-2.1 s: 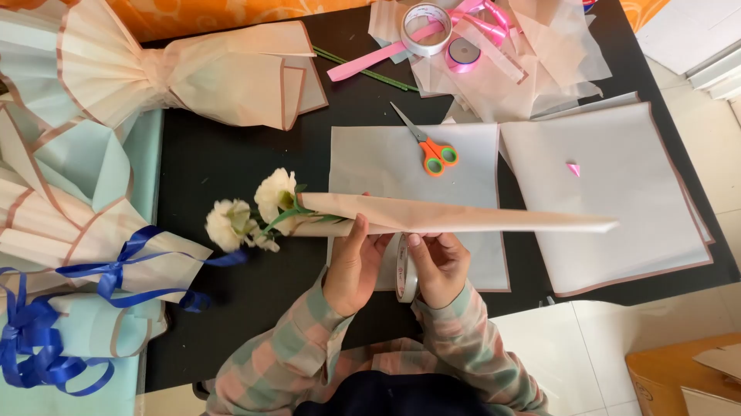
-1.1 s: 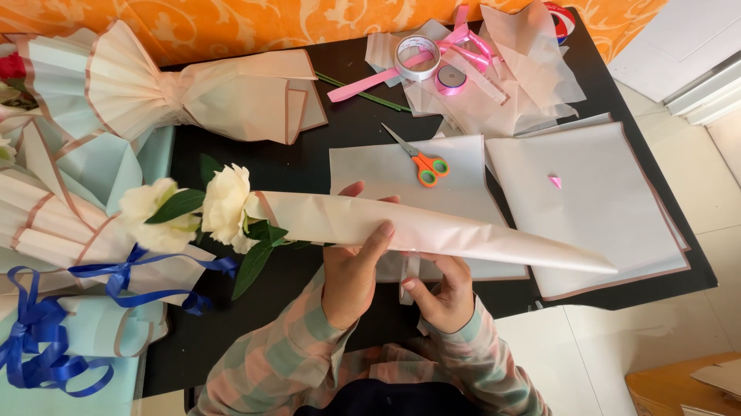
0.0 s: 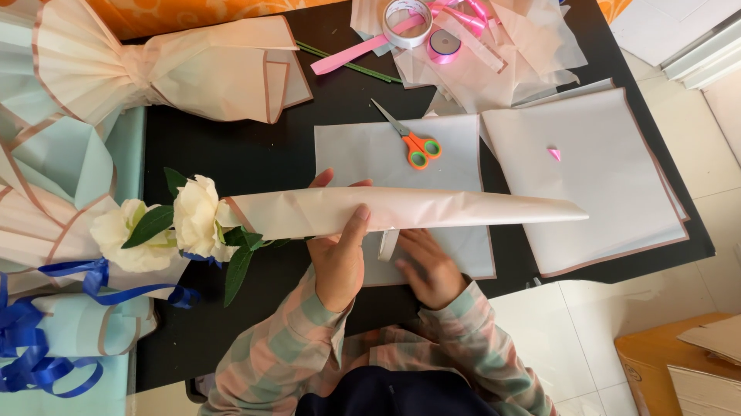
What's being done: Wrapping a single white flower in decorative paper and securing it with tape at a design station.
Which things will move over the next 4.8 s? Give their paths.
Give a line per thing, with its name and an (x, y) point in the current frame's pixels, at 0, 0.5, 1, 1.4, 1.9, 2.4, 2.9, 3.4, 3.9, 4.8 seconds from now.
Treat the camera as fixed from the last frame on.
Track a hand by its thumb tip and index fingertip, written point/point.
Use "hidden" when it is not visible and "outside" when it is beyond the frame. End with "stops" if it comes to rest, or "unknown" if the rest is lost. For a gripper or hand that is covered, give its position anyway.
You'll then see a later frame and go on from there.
white flowers in pale pink paper cone: (336, 213) (344, 218) (348, 214) (349, 210) (369, 213) (367, 208) (394, 206) (413, 205) (416, 195) (383, 169)
thin roll of clear tape: (389, 244) (396, 257) (409, 260) (410, 256) (423, 251) (444, 194) (456, 191) (463, 191) (456, 188) (422, 201)
left hand: (364, 209)/(322, 174) (387, 215)/(344, 176) (394, 215)/(345, 177) (387, 208)/(345, 176) (393, 213)/(363, 180) (402, 213)/(381, 179) (403, 198)/(394, 182) (417, 294)/(398, 286) (411, 197)/(415, 197) (391, 174)/(409, 174)
right hand: (395, 263)/(393, 236) (423, 251)/(427, 212) (407, 254)/(418, 237) (410, 253)/(411, 241) (424, 258)/(435, 247) (423, 240)/(434, 220) (426, 225)/(428, 210) (425, 224)/(435, 209) (426, 220)/(430, 211) (431, 218)/(419, 203)

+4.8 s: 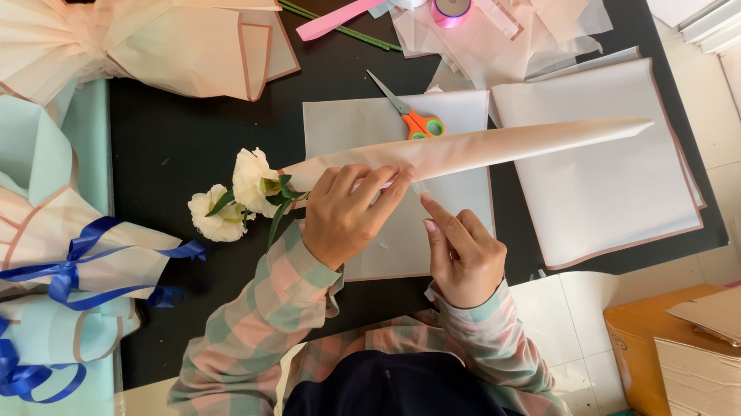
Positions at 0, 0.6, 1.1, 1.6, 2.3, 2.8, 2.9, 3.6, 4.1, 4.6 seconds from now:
white flowers in pale pink paper cone: (382, 165) (360, 180) (358, 178) (356, 180) (355, 180) (354, 180) (355, 179) (355, 179) (348, 171) (351, 174)
thin roll of clear tape: (426, 199) (422, 210) (418, 211) (415, 209) (402, 228) (400, 229) (399, 228) (399, 228) (395, 217) (393, 218)
left hand: (391, 172)/(412, 170) (402, 181)/(404, 186) (402, 181)/(403, 190) (402, 183)/(401, 191) (399, 185)/(402, 189) (400, 188)/(404, 192) (399, 187)/(404, 192) (398, 186)/(400, 193) (388, 175)/(390, 184) (392, 179)/(395, 186)
right hand: (436, 218)/(423, 201) (423, 213)/(424, 201) (421, 216)/(421, 209) (414, 225)/(418, 209) (424, 203)/(422, 197) (419, 200)/(419, 202) (419, 199)/(419, 203) (418, 204)/(419, 212) (422, 201)/(421, 207) (408, 193)/(405, 196)

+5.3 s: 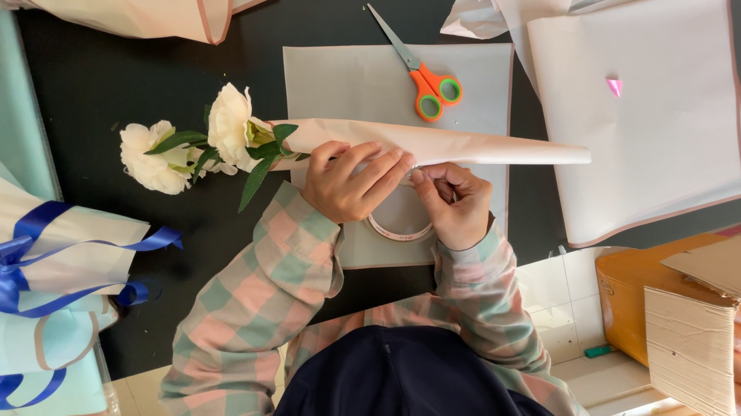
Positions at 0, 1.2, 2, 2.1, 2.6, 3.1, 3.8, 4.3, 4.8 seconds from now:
thin roll of clear tape: (402, 209) (406, 192) stops
left hand: (404, 153)/(404, 160) (401, 151)/(407, 158) (404, 152)/(402, 165) (403, 152)/(402, 165) (403, 152)/(402, 160) (403, 152)/(400, 162) (401, 147)/(404, 152) (399, 142)/(395, 151) (397, 132)/(396, 139)
right hand: (412, 175)/(415, 182) (429, 159)/(430, 158) (433, 160)/(427, 158) (430, 159)/(425, 156) (428, 163)/(421, 162) (430, 162)/(421, 161) (431, 159)/(424, 159) (431, 153)/(429, 150) (436, 164)/(445, 151)

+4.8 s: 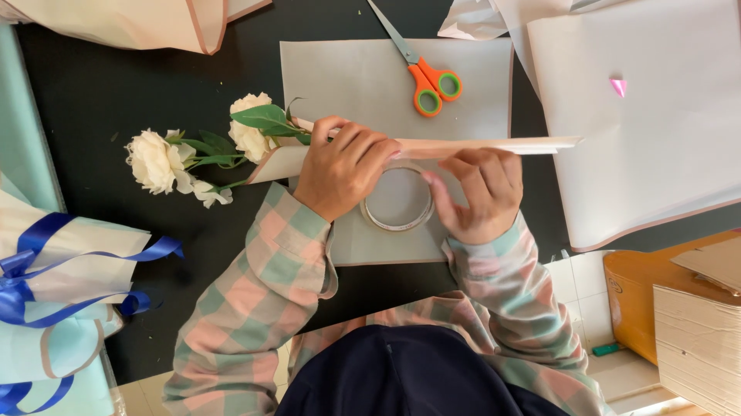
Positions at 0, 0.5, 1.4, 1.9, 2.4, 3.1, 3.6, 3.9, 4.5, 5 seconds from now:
thin roll of clear tape: (397, 198) (406, 207) (428, 206) (425, 207) (416, 212) (412, 210) (408, 216) (406, 216) (405, 216) (395, 198)
right hand: (431, 175)/(441, 161) (423, 171)/(425, 168) (402, 180)/(403, 167) (403, 175)/(405, 163) (414, 181)/(421, 164) (410, 176)/(405, 154) (404, 179)/(398, 164) (406, 178)/(398, 170) (409, 177)/(397, 171) (463, 157)/(452, 157)

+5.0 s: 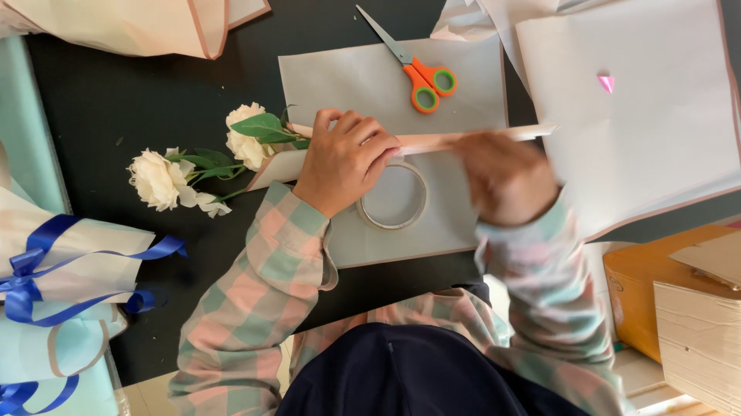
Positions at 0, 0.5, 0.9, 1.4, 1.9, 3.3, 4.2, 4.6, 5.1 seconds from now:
white flowers in pale pink paper cone: (345, 150) (346, 146) (341, 178) stops
thin roll of clear tape: (391, 194) (391, 194) (391, 194) (394, 209) (377, 224) (376, 229) (369, 224) (372, 239) (368, 235)
orange and green scissors: (416, 73) (414, 69) (418, 63) (510, 183) (503, 219) (484, 210) (482, 200) (481, 210) (483, 200)
left hand: (393, 144)/(392, 150) (392, 142)/(393, 145) (379, 199)/(360, 177) (370, 199)/(374, 178) (362, 206)/(365, 192) (369, 216)/(372, 204) (357, 213)/(360, 203) (362, 227)/(374, 211) (386, 206)/(378, 200)
right hand: (457, 150)/(446, 151) (431, 90)/(431, 64) (428, 81)/(444, 73) (542, 199)/(521, 179) (535, 229)/(518, 230) (523, 210)/(505, 225) (514, 204)/(495, 201) (508, 231)/(492, 215) (511, 208)/(492, 211)

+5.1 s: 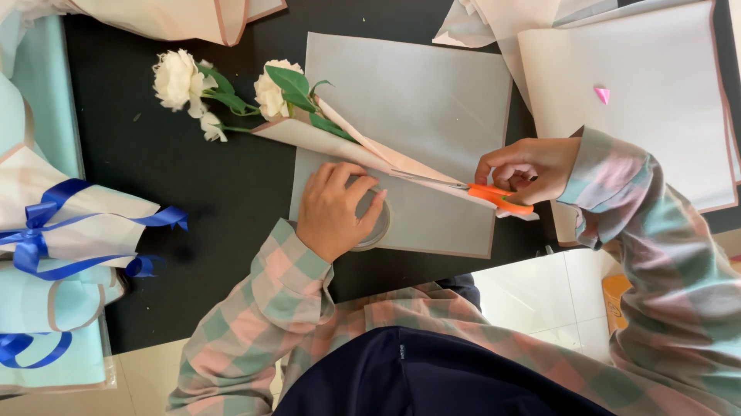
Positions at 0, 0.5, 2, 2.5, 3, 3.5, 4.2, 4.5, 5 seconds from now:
white flowers in pale pink paper cone: (342, 141) (343, 142) (334, 136) (335, 136) (336, 141) (335, 145) (255, 91) (211, 12) outside
orange and green scissors: (475, 191) (472, 199) (464, 109) stops
left hand: (381, 190)/(375, 185) (388, 165)/(390, 165) (390, 164)/(385, 163) (390, 163)/(384, 165) (388, 165)/(383, 167) (357, 185)/(345, 186) (316, 120)/(323, 65) (200, 25)/outside outside
right hand: (501, 201)/(483, 203) (507, 208)/(485, 206) (400, 172)/(401, 168) (400, 171)/(407, 177) (400, 174)/(403, 173) (432, 191)/(434, 176) (411, 217)/(425, 165) (387, 195)/(379, 182) (395, 148)/(368, 138)

